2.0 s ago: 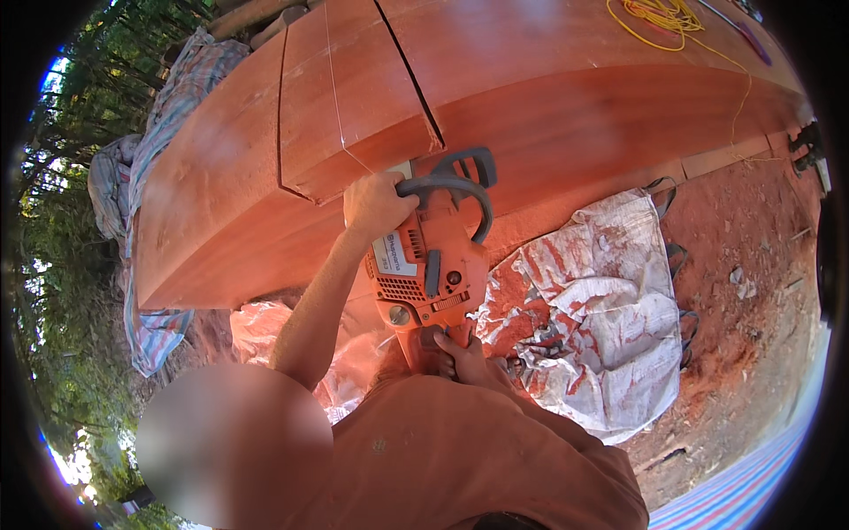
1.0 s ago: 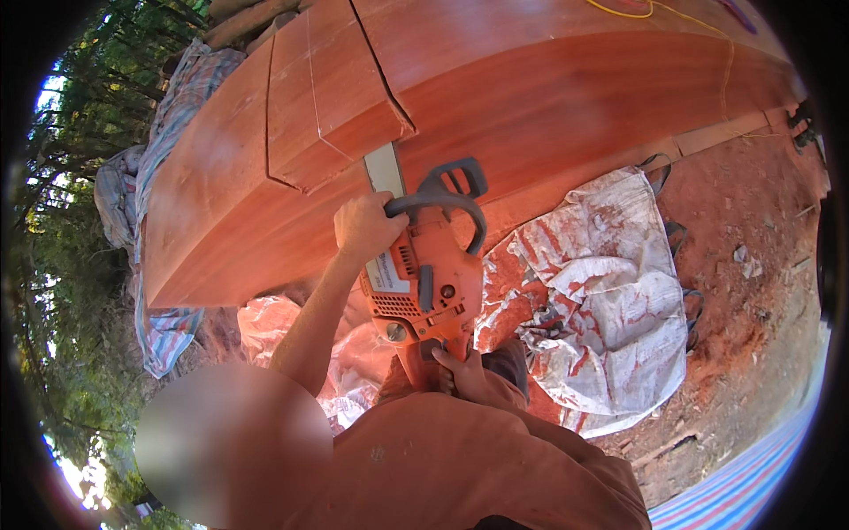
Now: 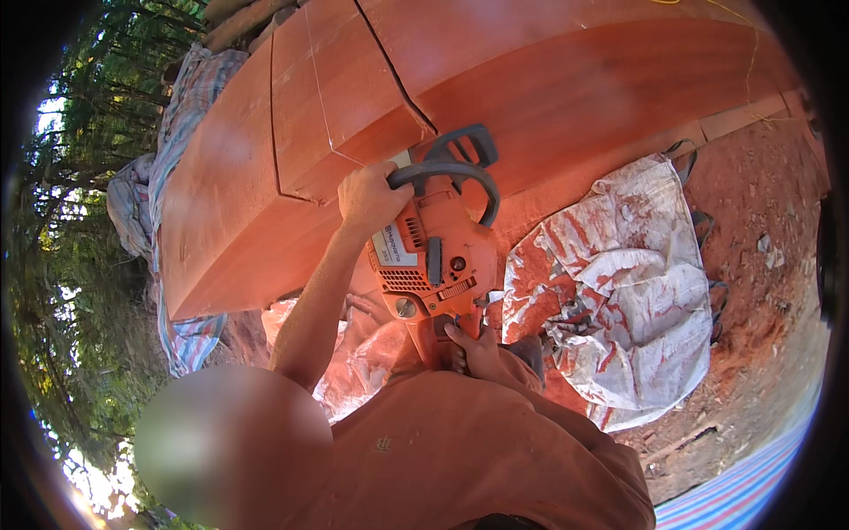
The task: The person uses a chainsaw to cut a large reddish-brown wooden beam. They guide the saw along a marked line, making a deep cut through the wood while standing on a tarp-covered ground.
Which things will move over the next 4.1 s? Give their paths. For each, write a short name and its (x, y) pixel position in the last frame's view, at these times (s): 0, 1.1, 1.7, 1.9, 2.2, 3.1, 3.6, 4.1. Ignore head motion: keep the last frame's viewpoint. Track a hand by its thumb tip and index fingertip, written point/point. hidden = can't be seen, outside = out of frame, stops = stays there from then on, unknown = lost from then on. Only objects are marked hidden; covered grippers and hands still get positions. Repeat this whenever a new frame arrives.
orange chainsaw: (432, 245) (442, 284) (423, 248) (421, 244) (417, 242) (426, 243) (419, 239) (418, 239)
left hand: (406, 187)/(396, 182) (420, 228)/(408, 227) (398, 191)/(389, 186) (397, 187)/(386, 186) (395, 185)/(383, 187) (420, 169)/(397, 184) (408, 182)/(385, 187) (409, 178)/(384, 185)
right hand: (450, 328)/(457, 337) (458, 363)/(465, 371) (440, 327)/(446, 338) (441, 324)/(447, 336) (436, 321)/(442, 334) (442, 317)/(450, 326) (433, 315)/(444, 327) (432, 311)/(442, 324)

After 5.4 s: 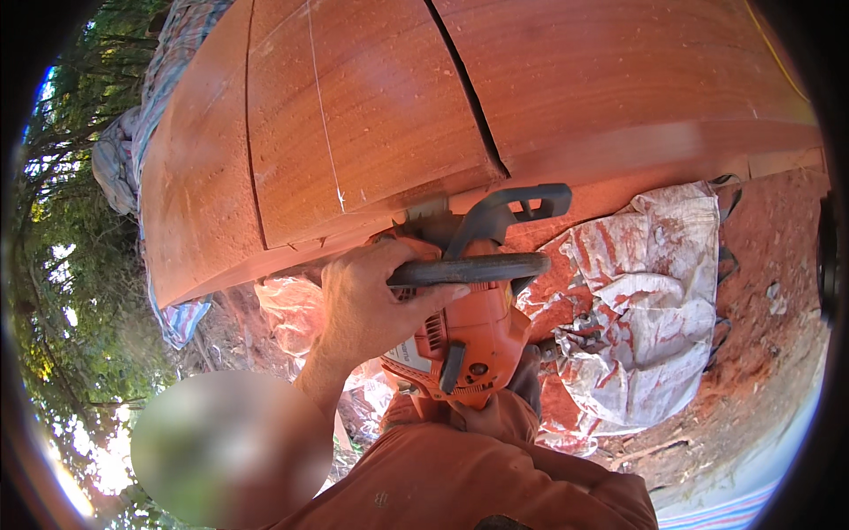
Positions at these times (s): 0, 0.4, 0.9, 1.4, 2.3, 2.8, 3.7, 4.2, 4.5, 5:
orange chainsaw: (458, 307) (456, 306) (458, 299) (466, 328) (489, 368) (485, 318) (518, 389) (506, 347) (498, 315) (492, 337)
left hand: (455, 291)/(429, 263) (456, 280)/(428, 258) (471, 248)/(432, 237) (485, 291)/(448, 273) (515, 344)/(475, 323) (507, 269)/(464, 248) (545, 365)/(501, 355) (533, 307)/(484, 303) (518, 264)/(471, 256) (518, 284)/(495, 271)
right hand: (451, 394)/(460, 388) (448, 388)/(455, 387) (455, 370)/(461, 375) (462, 393)/(466, 396) (482, 423)/(489, 431) (480, 387)/(481, 387) (514, 438)/(518, 442) (505, 411)/(503, 410) (497, 388)/(498, 392) (491, 404)/(495, 401)

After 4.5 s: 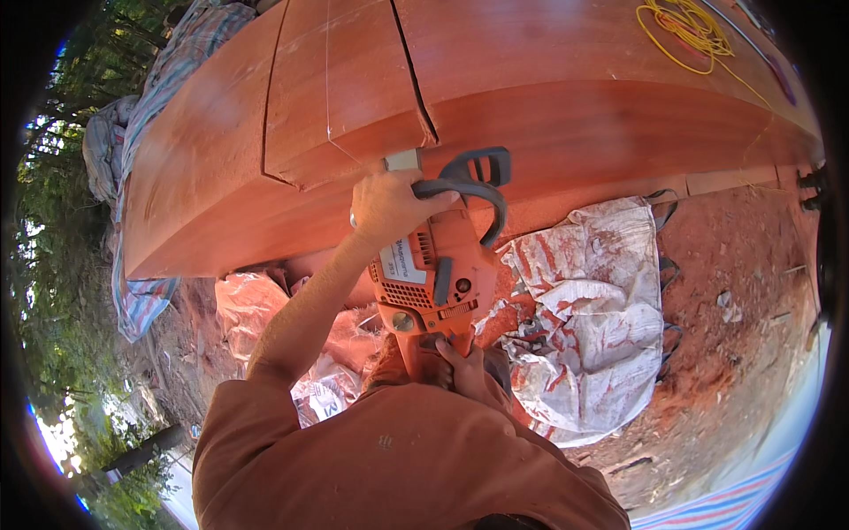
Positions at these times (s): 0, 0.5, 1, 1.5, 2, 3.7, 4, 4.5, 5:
orange chainsaw: (439, 257) (435, 279) (443, 321) (423, 281) (409, 235) (413, 250) (409, 222) (431, 273) (446, 325)
left hand: (453, 200)/(418, 199) (454, 223)/(436, 216) (460, 267)/(447, 257) (441, 225)/(432, 213) (429, 182)/(415, 173) (431, 195)/(420, 186) (423, 168)/(413, 159) (449, 221)/(436, 212) (471, 278)/(455, 270)
right hand: (441, 341)/(442, 350) (435, 360)/(440, 362) (443, 389)/(444, 393) (424, 359)/(423, 361) (409, 316)/(411, 317) (414, 323)/(417, 325) (407, 303)/(409, 309) (428, 348)/(429, 356) (442, 393)/(440, 395)

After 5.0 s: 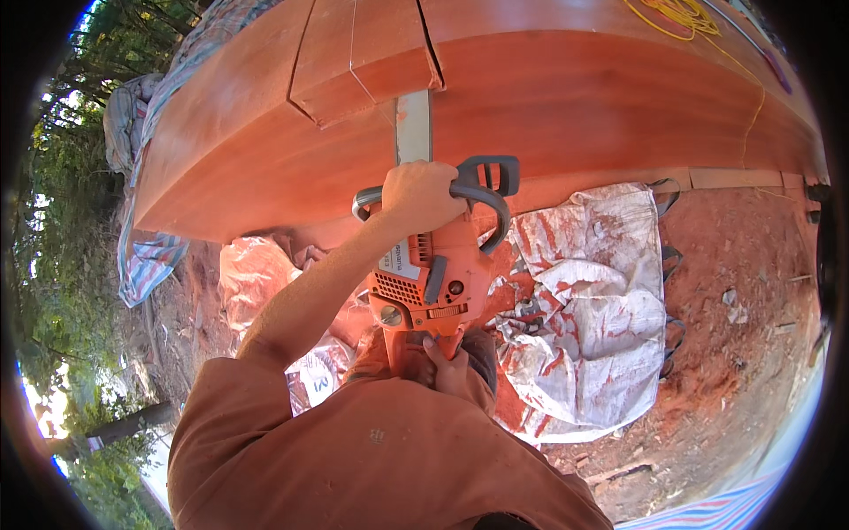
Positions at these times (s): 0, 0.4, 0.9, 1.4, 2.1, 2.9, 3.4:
orange chainsaw: (434, 257) (436, 247) (432, 194) (440, 218) (443, 257) (424, 185) (437, 226)
left hand: (458, 202)/(444, 196) (457, 190)/(447, 182) (446, 141)/(438, 134) (453, 164)/(444, 154) (462, 204)/(453, 189) (440, 132)/(429, 127) (457, 167)/(444, 163)
right hand: (428, 340)/(425, 345) (431, 332)/(431, 343) (426, 278)/(426, 285) (438, 300)/(438, 315) (441, 342)/(441, 352) (420, 267)/(421, 275) (433, 314)/(432, 322)

